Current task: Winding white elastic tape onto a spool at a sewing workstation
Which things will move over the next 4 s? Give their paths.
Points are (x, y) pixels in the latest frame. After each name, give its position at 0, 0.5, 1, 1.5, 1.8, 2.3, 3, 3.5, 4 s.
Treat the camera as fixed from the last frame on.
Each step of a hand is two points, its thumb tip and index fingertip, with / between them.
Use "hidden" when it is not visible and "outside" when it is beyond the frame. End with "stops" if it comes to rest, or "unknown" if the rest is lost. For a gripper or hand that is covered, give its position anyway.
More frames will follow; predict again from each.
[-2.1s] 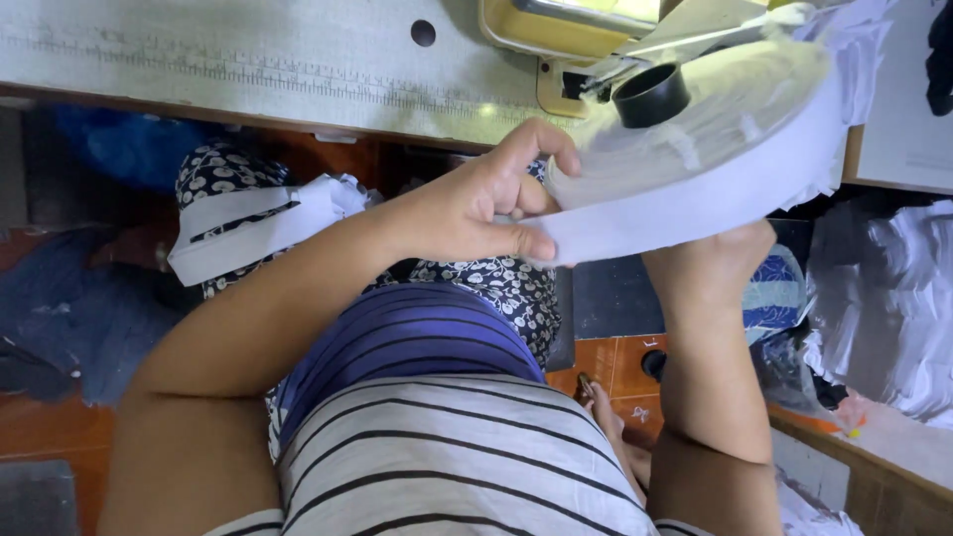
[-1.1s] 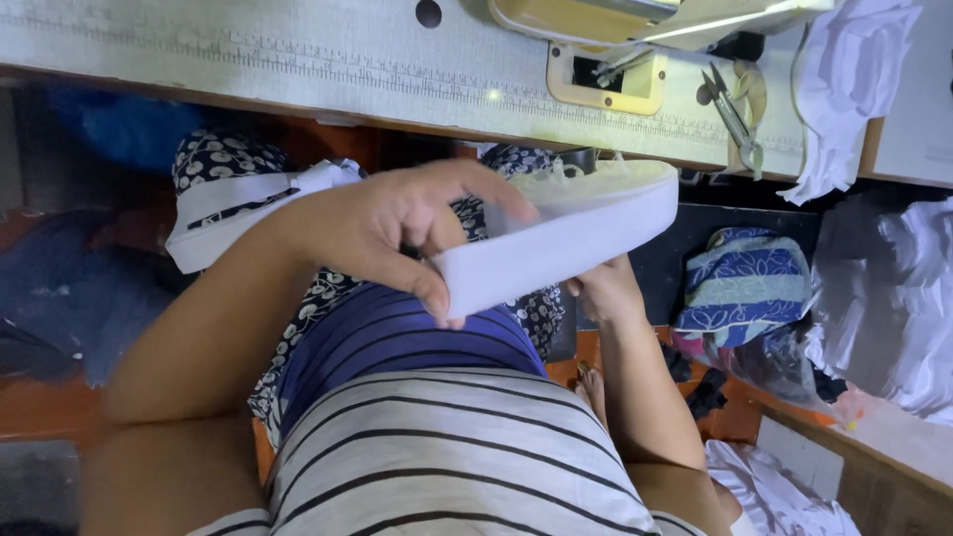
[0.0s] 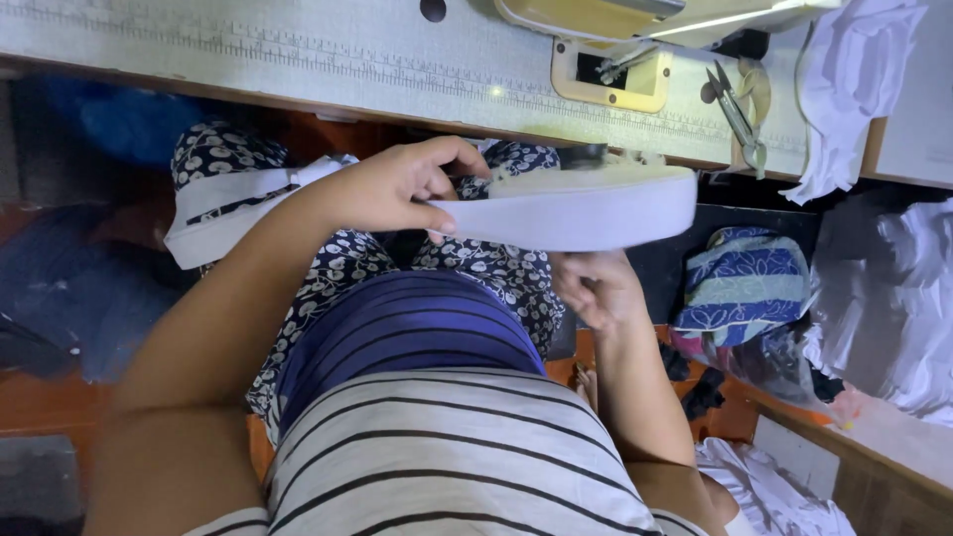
roll of white elastic tape on a black core: (588, 204) (592, 198) (590, 197) (602, 218) (559, 210) (593, 227) (574, 204) (662, 171) (799, 119)
left hand: (453, 225)/(485, 174) (499, 227)/(513, 182) (488, 219)/(507, 168) (463, 243)/(491, 183) (476, 214)/(501, 194) (455, 256)/(495, 200) (474, 259)/(501, 200) (394, 194)/(394, 195) (472, 195)/(497, 210)
right hand: (573, 261)/(557, 239) (556, 240)/(557, 236) (554, 237)/(555, 230) (576, 267)/(557, 268) (534, 255)/(536, 237) (553, 260)/(554, 276) (549, 258)/(545, 228) (892, 202)/(929, 247) (794, 187)/(800, 135)

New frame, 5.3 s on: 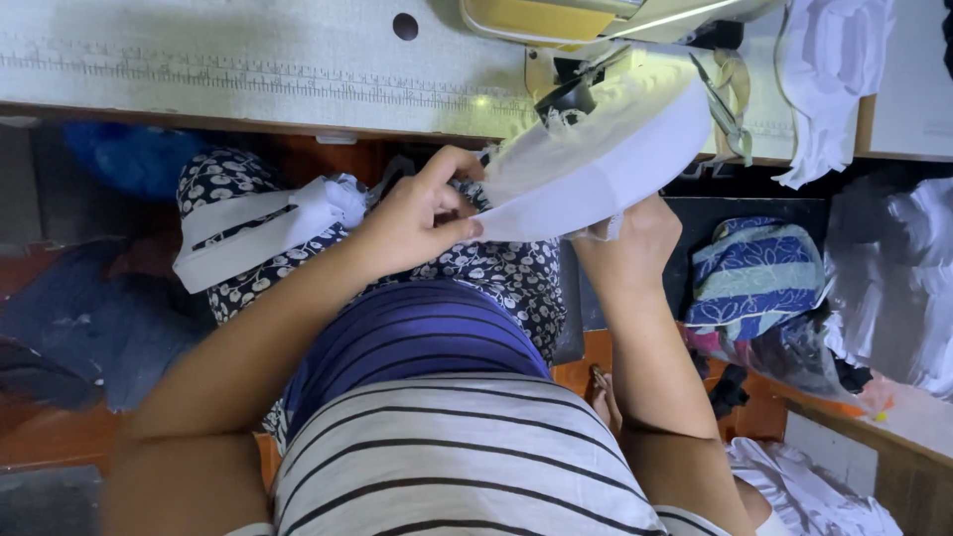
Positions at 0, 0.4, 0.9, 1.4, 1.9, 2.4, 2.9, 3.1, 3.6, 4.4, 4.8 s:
roll of white elastic tape on a black core: (596, 149) (590, 157) (565, 196) (560, 219) (552, 230) (542, 218) (538, 209) (550, 225) (538, 212) stops
left hand: (479, 233)/(487, 176) (470, 231)/(476, 178) (461, 255)/(470, 231) (470, 284)/(507, 214) (444, 275)/(472, 224) (441, 270)/(465, 216) (442, 275)/(464, 199) (440, 262)/(462, 210) (448, 258)/(467, 209) (435, 259)/(443, 217) (430, 233)/(443, 214)
right hand: (579, 196)/(601, 207) (573, 197)/(593, 221) (548, 231)/(567, 235) (537, 253)/(540, 234) (537, 287)/(527, 263) (518, 267)/(518, 243) (521, 267)/(518, 241) (546, 272)/(537, 279) (518, 268)/(518, 242) (518, 268)/(510, 251) (515, 259)/(507, 235)

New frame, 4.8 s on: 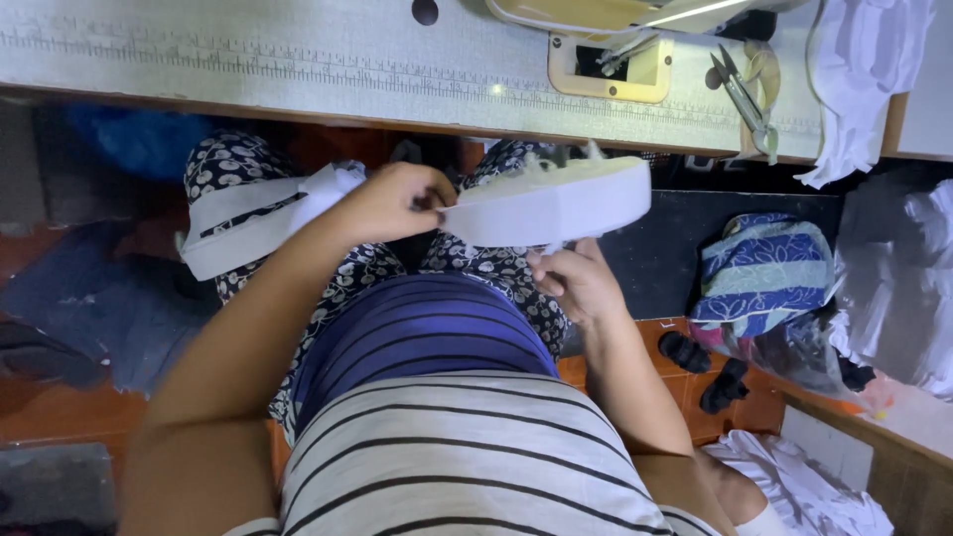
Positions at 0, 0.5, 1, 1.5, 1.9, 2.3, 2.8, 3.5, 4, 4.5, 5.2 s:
roll of white elastic tape on a black core: (551, 201) (564, 204) (565, 199) (561, 202) (565, 203) (569, 204) (570, 201) (586, 208) (715, 185) (827, 138) (674, 110)
left hand: (441, 226)/(455, 207) (441, 265)/(467, 208) (444, 230)/(458, 185) (465, 250)/(490, 195) (453, 229)/(475, 183) (452, 244)/(473, 195) (447, 234)/(478, 184) (485, 245)/(496, 217) (415, 207)/(415, 200) (461, 200)/(469, 230) (553, 212)/(545, 149)
right hand: (528, 255)/(521, 229) (537, 255)/(528, 233) (537, 252)/(531, 234) (540, 254)/(537, 251) (544, 257)/(538, 249) (539, 254)/(539, 248) (543, 257)/(540, 246) (554, 259)/(548, 240) (660, 240)/(655, 236) (759, 208)/(768, 211) (660, 195)/(669, 175)

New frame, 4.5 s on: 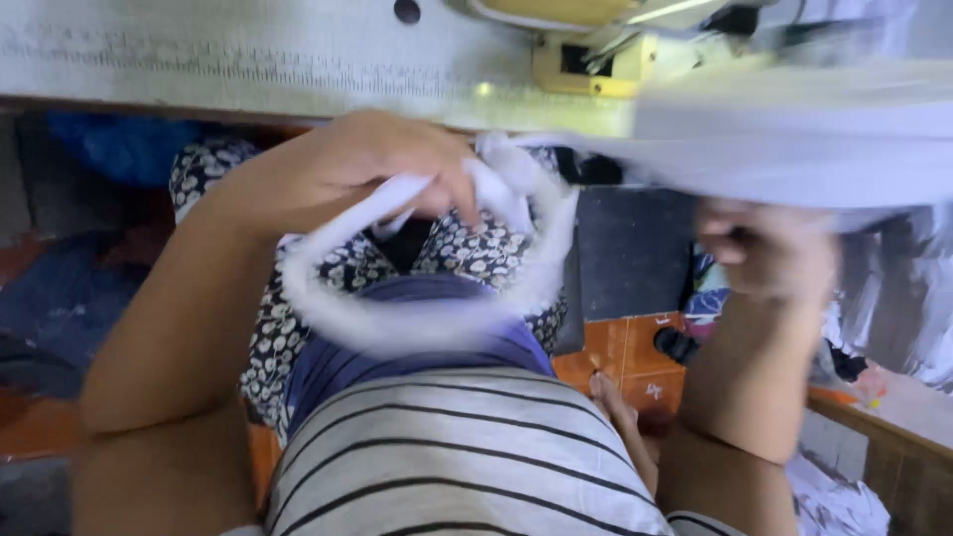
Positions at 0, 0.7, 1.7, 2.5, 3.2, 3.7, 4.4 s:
roll of white elastic tape on a black core: (804, 134) (656, 107) (561, 216) (544, 200) (563, 200) (554, 216) (553, 198)
left hand: (445, 203)/(454, 232) (538, 212)/(527, 149) (450, 330)/(491, 239) (441, 236)/(445, 198) (413, 271)/(435, 205) (448, 234)/(459, 209) (451, 245)/(459, 189)
right hand: (742, 203)/(752, 206) (647, 192)/(654, 172) (555, 252)/(565, 219) (530, 254)/(546, 212) (544, 252)/(539, 233) (550, 257)/(545, 273) (527, 254)/(548, 222)

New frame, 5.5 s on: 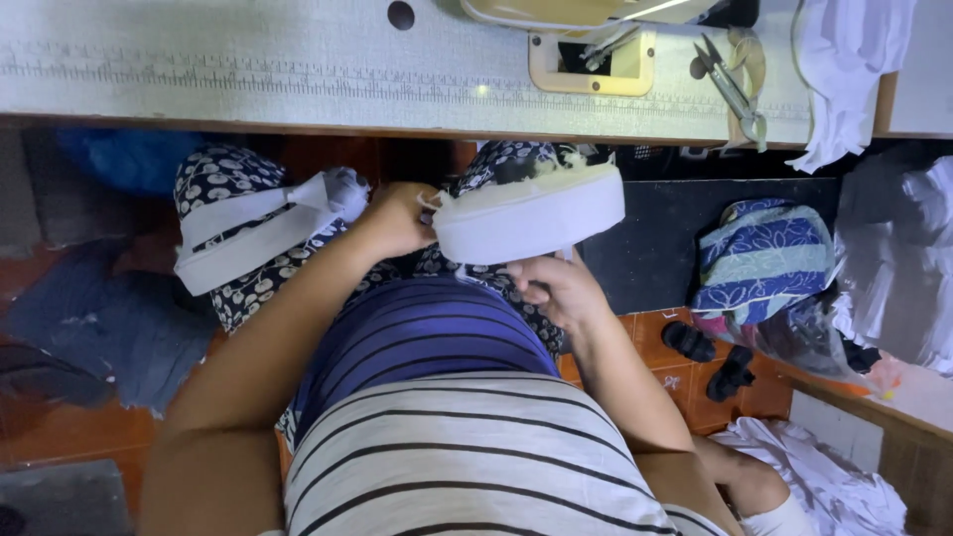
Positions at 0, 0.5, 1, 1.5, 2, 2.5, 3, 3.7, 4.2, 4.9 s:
roll of white elastic tape on a black core: (530, 213) (569, 202) (594, 200) (560, 200) (550, 201) (541, 202) (530, 207) (564, 198) (562, 202) (577, 192)
left hand: (447, 233)/(447, 217) (381, 289)/(415, 215) (427, 243)/(459, 182) (463, 244)/(476, 190) (441, 219)/(441, 191) (437, 256)/(454, 209) (449, 225)/(454, 198) (449, 232)/(457, 181) (465, 236)/(472, 192) (461, 233)/(470, 207)
right hand: (511, 265)/(503, 247) (551, 257)/(543, 254) (583, 267)/(550, 217) (527, 246)/(525, 232) (521, 252)/(520, 237) (517, 250)/(517, 229) (511, 261)/(507, 255) (540, 252)/(535, 239) (536, 256)/(534, 257) (549, 249)/(545, 244)

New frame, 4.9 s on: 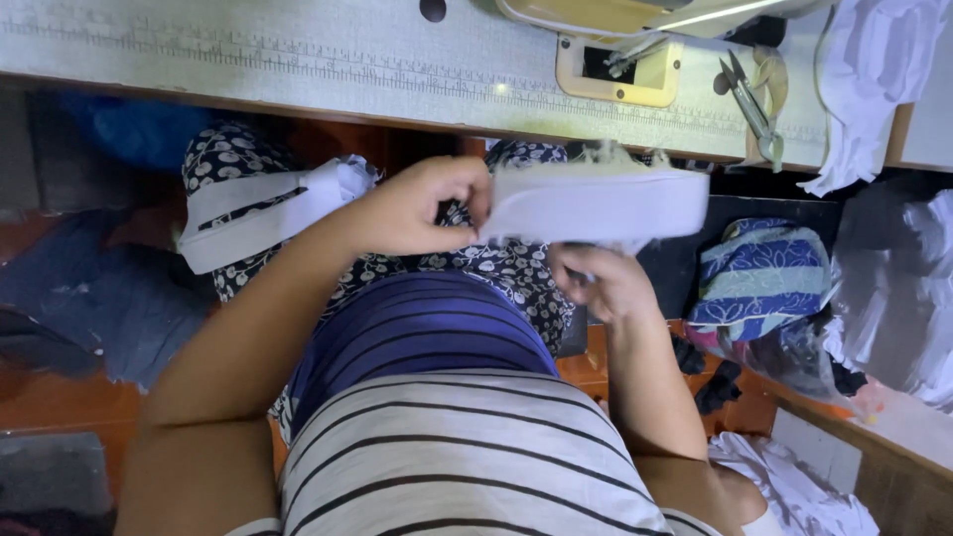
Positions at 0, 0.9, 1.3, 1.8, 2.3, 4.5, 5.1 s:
roll of white elastic tape on a black core: (596, 203) (768, 197) (782, 151) (758, 167) (773, 177) (882, 32) (774, 101)
left hand: (477, 235)/(488, 210) (402, 200)/(403, 196) (277, 208)/(274, 172) (274, 181)/(268, 182) (372, 198)/(382, 199) (556, 170)/(605, 178) (487, 185)/(491, 130)
right hand: (562, 257)/(558, 252) (707, 257)/(715, 270) (784, 236)/(762, 208) (716, 229)/(694, 172) (735, 237)/(725, 186) (935, 125)/(930, 143) (714, 161)/(724, 143)

